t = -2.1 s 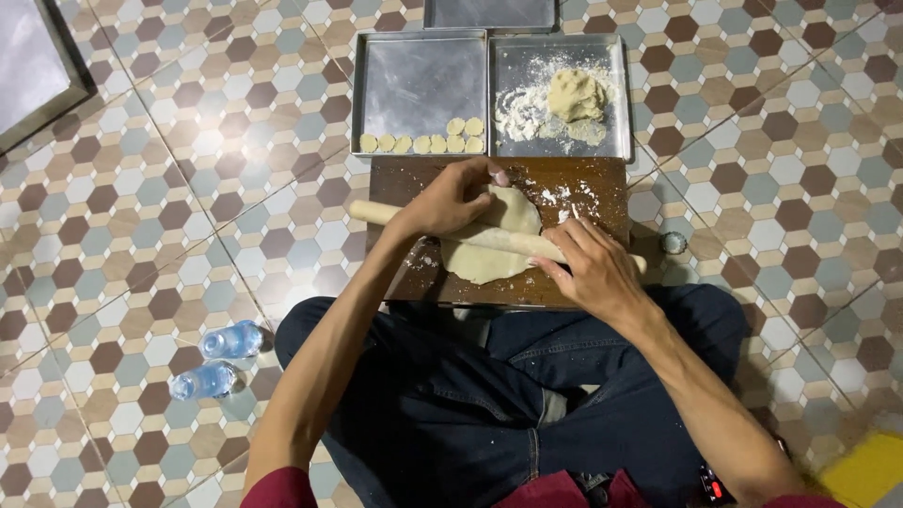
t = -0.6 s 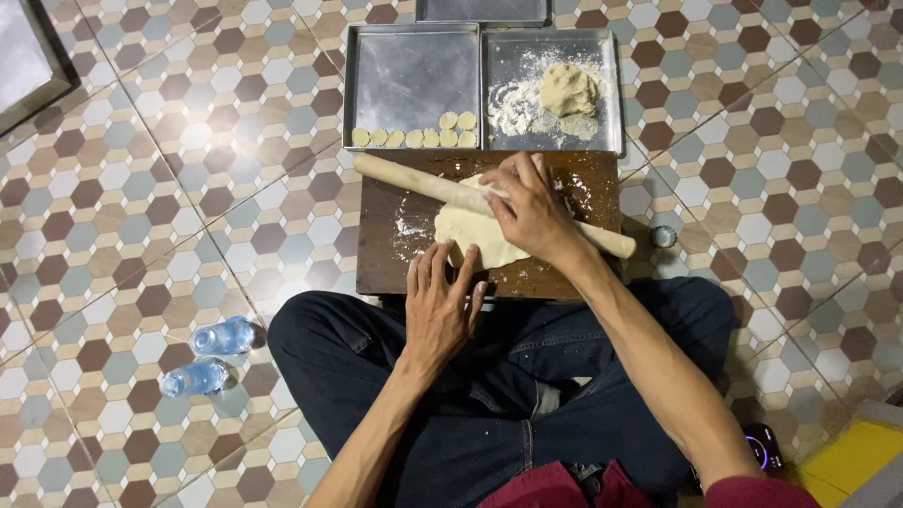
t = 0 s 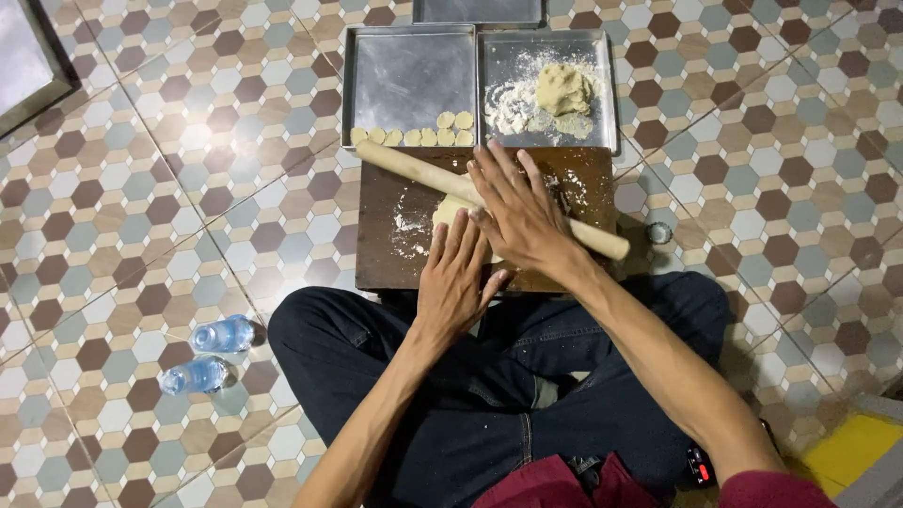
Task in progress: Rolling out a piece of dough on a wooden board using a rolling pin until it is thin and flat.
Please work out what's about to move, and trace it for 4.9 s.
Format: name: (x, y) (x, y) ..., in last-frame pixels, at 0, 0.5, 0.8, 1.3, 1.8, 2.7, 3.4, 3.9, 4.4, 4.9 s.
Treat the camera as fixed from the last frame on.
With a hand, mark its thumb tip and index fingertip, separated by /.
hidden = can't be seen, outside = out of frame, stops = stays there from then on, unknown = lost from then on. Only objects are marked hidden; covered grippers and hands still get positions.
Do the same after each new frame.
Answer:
wooden rolling pin: (492, 198) (508, 176) (499, 197) (502, 191) (488, 191) (540, 239) (551, 234) (561, 213) (555, 235) (569, 226)
left hand: (509, 270)/(488, 223) (507, 282)/(484, 228) (509, 288)/(484, 237) (444, 212)/(443, 207) (430, 187)/(436, 163) (475, 186)/(459, 166) (479, 190)/(449, 150) (491, 141)/(451, 97) (489, 188)/(456, 142) (491, 148)/(459, 121)
right hand: (472, 208)/(470, 167) (498, 153)/(490, 122) (473, 196)/(471, 154) (502, 208)/(502, 164) (529, 218)/(529, 201) (616, 237)/(616, 230) (634, 201)/(644, 221) (651, 164)/(652, 171) (642, 200)/(651, 200) (644, 191)/(660, 203)

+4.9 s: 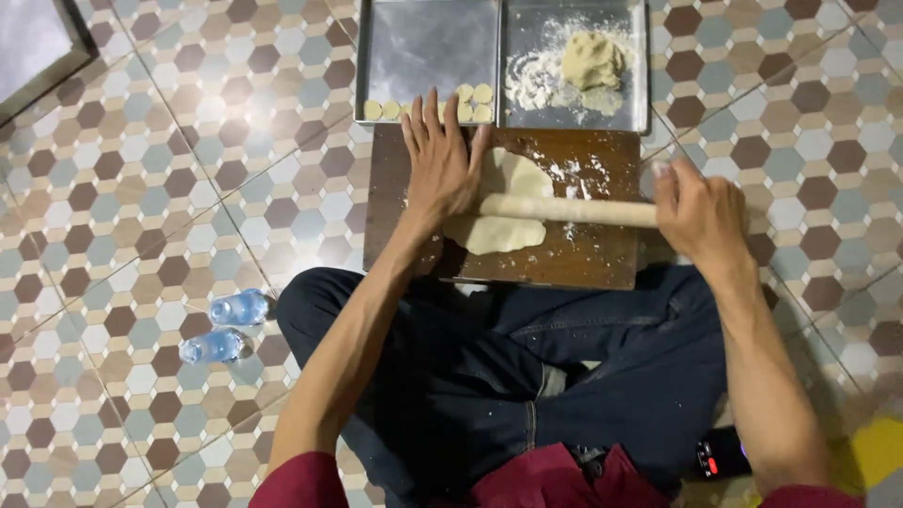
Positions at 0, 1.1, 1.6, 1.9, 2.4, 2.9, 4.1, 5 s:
wooden rolling pin: (571, 210) (557, 204) (552, 185) (553, 182) (554, 181) (552, 163) (560, 160) (555, 178)
flattened dough sheet: (502, 200) (498, 199) (480, 204) (479, 202) (480, 204) (480, 200) stops
left hand: (489, 127)/(457, 98) (487, 266)/(472, 236) (489, 272)/(463, 221) (490, 273)/(462, 222) (489, 275)/(461, 224) (506, 237)/(481, 185) (497, 265)/(476, 216) (492, 268)/(476, 229)
right hand: (652, 173)/(670, 186) (427, 175)/(440, 123) (425, 135)/(445, 77) (418, 131)/(446, 68) (409, 133)/(439, 62) (433, 81)/(443, 36) (447, 115)/(477, 68) (435, 174)/(460, 107)

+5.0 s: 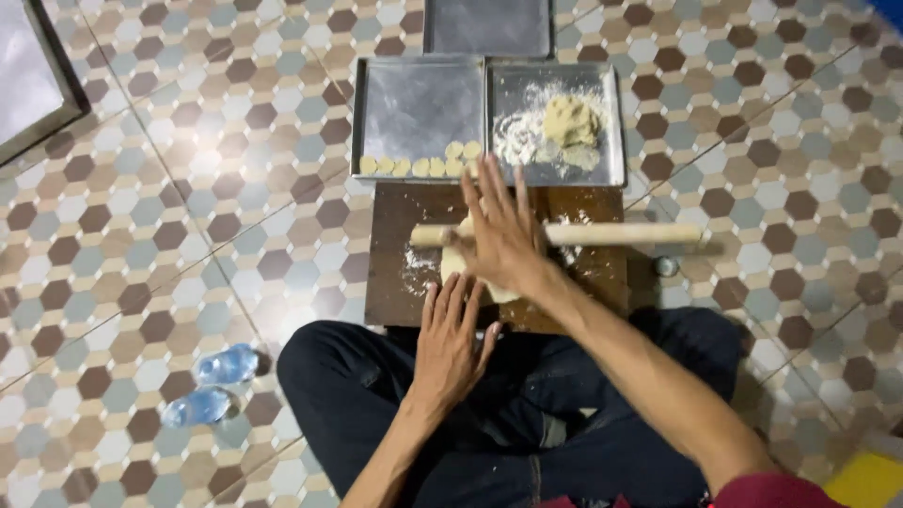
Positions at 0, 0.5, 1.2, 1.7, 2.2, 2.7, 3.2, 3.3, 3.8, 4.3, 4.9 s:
wooden rolling pin: (559, 234) (554, 225) (558, 243) (563, 239) (493, 252) (430, 236) (428, 233) (429, 235) (428, 231) (428, 268) (426, 252)
left hand: (500, 324)/(482, 284) (497, 321)/(480, 282) (458, 251)/(465, 225) (450, 256)/(460, 227) (424, 222)/(408, 236) (430, 189)/(409, 225) (458, 186)/(435, 220) (457, 178)/(444, 208) (448, 171)/(431, 160) (451, 243)/(438, 203) (450, 218)/(438, 164)
right hand: (442, 231)/(464, 166) (436, 213)/(452, 155) (538, 218)/(529, 174) (631, 258)/(632, 217) (566, 267)/(559, 245) (500, 255)/(501, 245) (517, 189)/(529, 163) (506, 170)/(522, 148) (504, 168)/(544, 140) (483, 254)/(521, 202) (498, 197)/(526, 160)

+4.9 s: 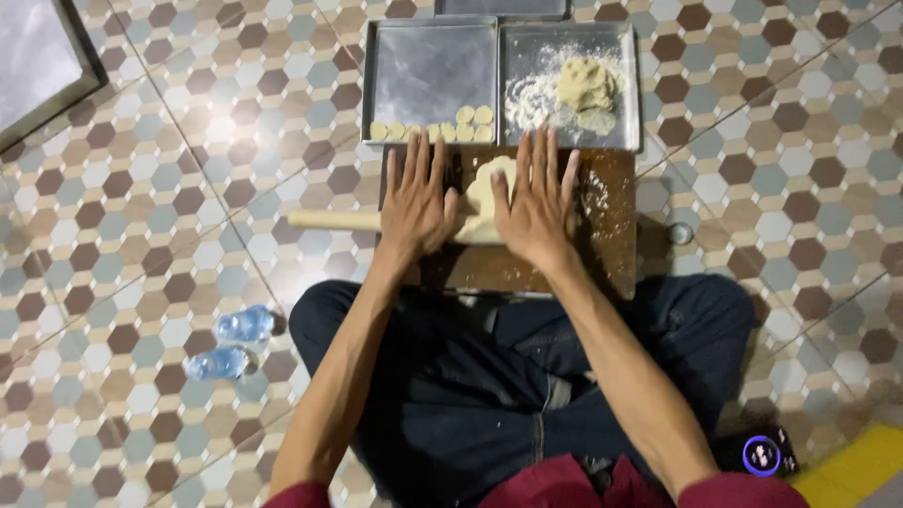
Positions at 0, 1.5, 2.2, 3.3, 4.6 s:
wooden rolling pin: (427, 226) (430, 248) (409, 230) (419, 184) (418, 254)
left hand: (452, 192)/(440, 139) (459, 270)/(456, 237) (470, 203)/(462, 214) (493, 122)/(470, 93) (465, 233)/(442, 196)
right hand: (497, 169)/(528, 133) (538, 273)/(534, 248) (477, 258)/(482, 218) (480, 169)/(521, 114) (439, 296)/(471, 232)

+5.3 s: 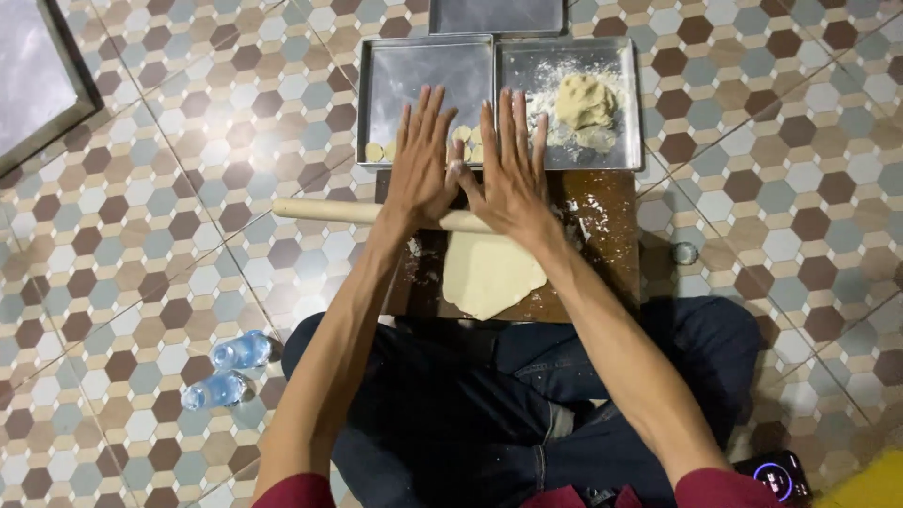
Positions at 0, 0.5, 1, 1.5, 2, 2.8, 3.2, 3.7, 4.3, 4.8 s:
wooden rolling pin: (412, 217) (410, 287) (413, 229) (415, 269) (425, 235) (415, 286) (426, 233) (419, 198) (424, 287) (421, 219)
left hand: (459, 138)/(456, 107) (456, 286)/(449, 242) (443, 180)/(451, 136) (457, 255)/(455, 215) (471, 206)/(462, 160) (470, 312)/(459, 261) (476, 189)/(464, 144) (454, 112)/(453, 103) (478, 318)/(466, 266) (470, 159)/(455, 110)
right hand: (456, 166)/(483, 101) (439, 331)/(468, 257) (445, 173)/(481, 114) (453, 261)/(490, 208) (469, 204)/(512, 154) (471, 329)/(501, 263) (478, 190)/(516, 135) (470, 112)/(495, 50) (468, 338)/(505, 270) (475, 134)/(506, 96)

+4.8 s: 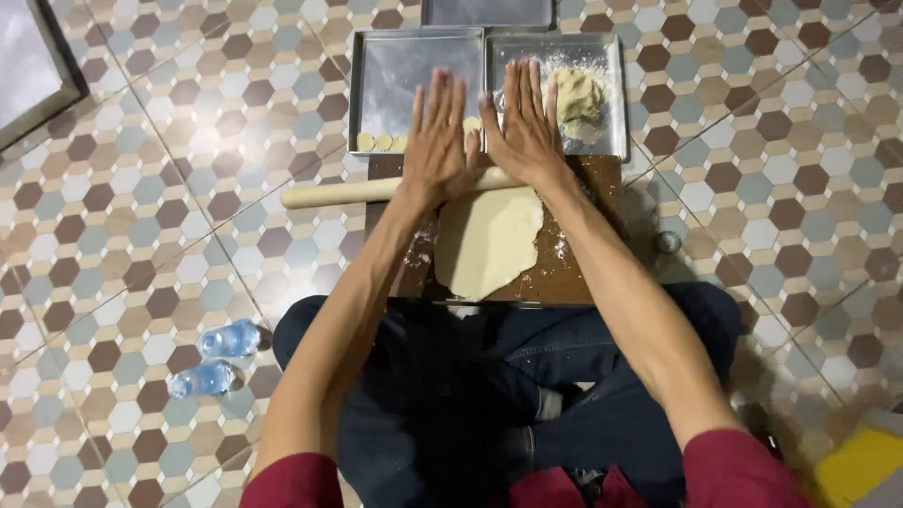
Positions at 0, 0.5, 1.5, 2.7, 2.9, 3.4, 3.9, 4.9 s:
wooden rolling pin: (422, 186) (422, 259) (429, 270) (357, 167) (351, 157) (342, 153) (338, 146) (357, 159)
flattened dough sheet: (488, 230) (488, 230) (488, 230) (495, 218) (501, 201) (525, 133) (474, 156) (514, 204)
left hand: (473, 126)/(459, 76) (478, 293)/(471, 240) (483, 308)/(484, 260) (373, 166)/(370, 126) (364, 167)/(346, 120) (351, 165)/(327, 118) (340, 160)/(315, 119) (363, 170)/(346, 125)
right hand: (480, 97)/(510, 63) (476, 311)/(514, 249) (477, 336)/(511, 270) (480, 273)/(477, 264) (497, 238)/(495, 238) (560, 108)/(548, 107) (545, 111)/(518, 106) (551, 211)/(554, 203)

